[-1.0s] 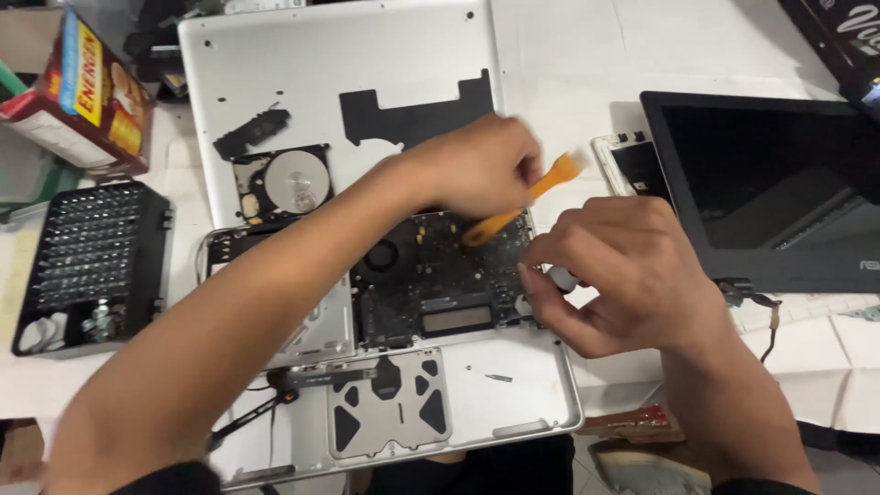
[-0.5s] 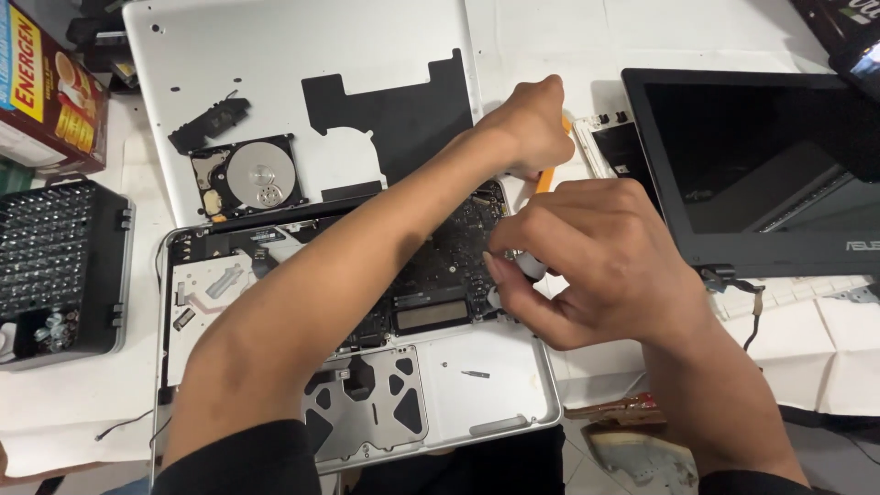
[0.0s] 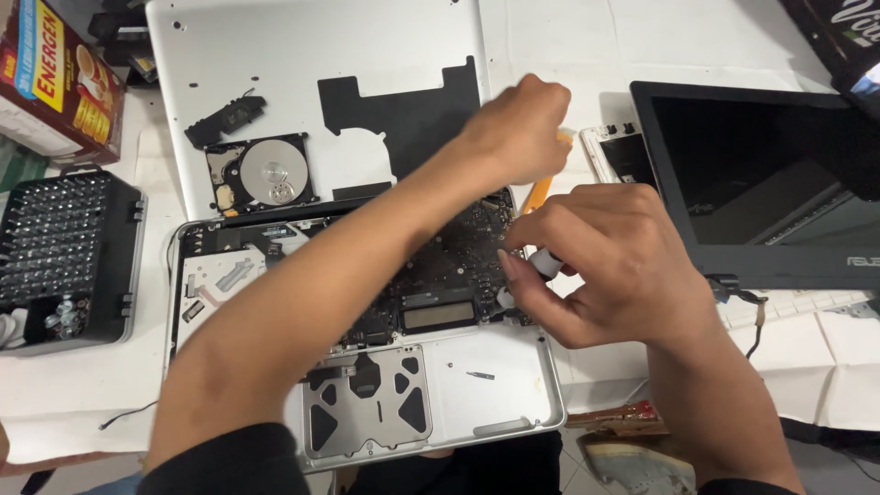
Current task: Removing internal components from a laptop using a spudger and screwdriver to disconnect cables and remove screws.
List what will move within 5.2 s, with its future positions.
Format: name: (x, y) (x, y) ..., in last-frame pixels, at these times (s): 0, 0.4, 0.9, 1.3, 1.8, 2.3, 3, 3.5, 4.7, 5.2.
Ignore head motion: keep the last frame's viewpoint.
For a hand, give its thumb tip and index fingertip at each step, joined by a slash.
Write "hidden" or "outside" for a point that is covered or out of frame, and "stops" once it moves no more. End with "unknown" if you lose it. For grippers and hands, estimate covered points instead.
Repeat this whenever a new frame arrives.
grey and black screwdriver: (542, 264) (540, 267) (572, 261) (630, 221) (627, 222) (624, 222) (599, 239) (605, 229) (538, 259) (531, 264)
thin black cable: (168, 323) (168, 323) (168, 323) (171, 327) (157, 322) (147, 313) (155, 318) (158, 318) (152, 335) (158, 339)
left hand: (552, 141)/(539, 140) (306, 140)/(290, 126) (133, 425)/(135, 402) (132, 467)/(152, 427) (122, 428)/(109, 419) (92, 430)/(114, 388) (103, 438)/(116, 403) (84, 442)/(112, 417) (76, 266)/(110, 276) (134, 275)/(113, 297)
right hand: (513, 249)/(524, 248) (527, 271)/(528, 244) (547, 272)/(564, 240) (612, 234)/(610, 220) (606, 230)/(612, 217) (601, 232)/(606, 211) (576, 237)/(586, 213) (580, 241)/(590, 221) (516, 277)/(531, 219) (508, 277)/(523, 222)

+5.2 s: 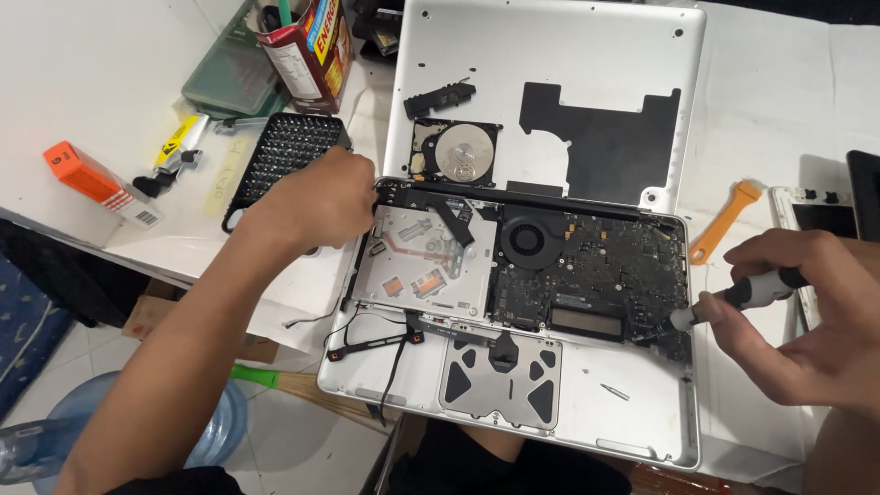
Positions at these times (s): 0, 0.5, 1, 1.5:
thin black cable: (353, 261) (345, 285) (367, 218) (387, 158)
left hand: (352, 205)/(338, 217) (367, 168)/(388, 150) (384, 130)/(415, 94) (365, 123)/(384, 101)

